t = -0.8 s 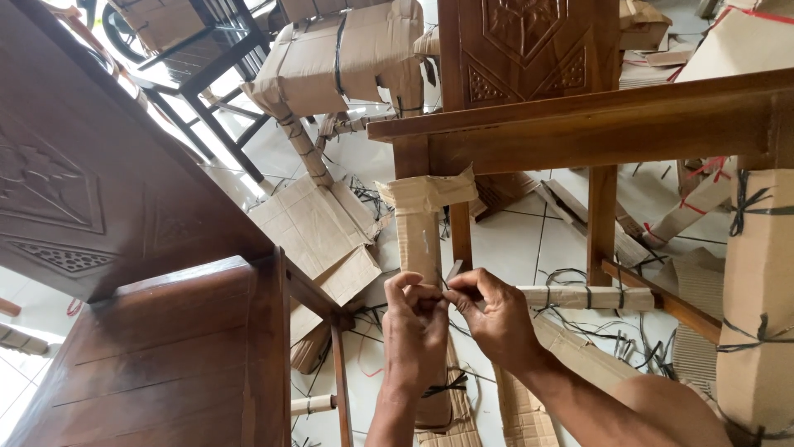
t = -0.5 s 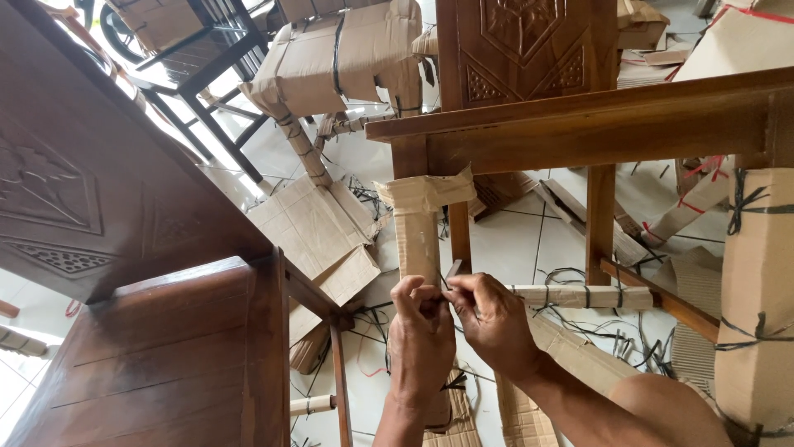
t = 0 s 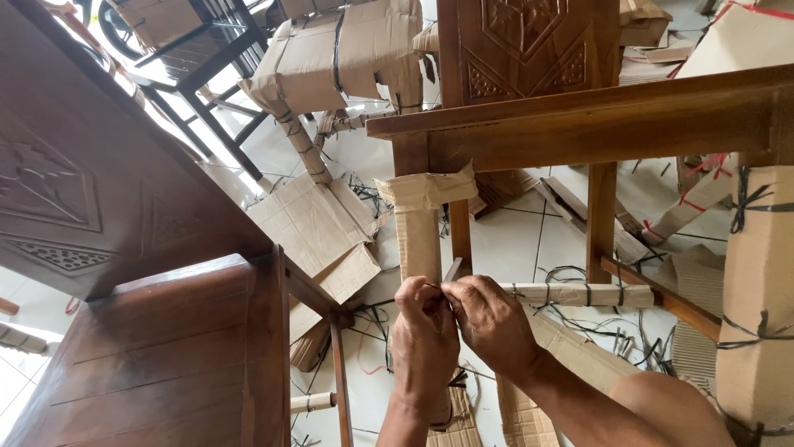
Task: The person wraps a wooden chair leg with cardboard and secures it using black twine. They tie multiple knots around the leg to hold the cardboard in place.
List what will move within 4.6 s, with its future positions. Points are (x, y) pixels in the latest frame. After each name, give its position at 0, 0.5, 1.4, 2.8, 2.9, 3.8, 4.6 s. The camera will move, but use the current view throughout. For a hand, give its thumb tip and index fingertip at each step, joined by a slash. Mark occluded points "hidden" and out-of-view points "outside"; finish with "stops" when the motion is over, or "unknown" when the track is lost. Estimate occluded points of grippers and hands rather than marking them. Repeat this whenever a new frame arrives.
left hand: (442, 304)/(422, 284) (441, 301)/(420, 285) (436, 302)/(425, 294) (443, 303)/(440, 295) (444, 304)/(444, 296) (443, 303)/(448, 301) (442, 312)/(442, 306)
right hand: (451, 293)/(445, 283) (447, 297)/(443, 288) (456, 295)/(440, 283) (447, 293)/(451, 306) stops

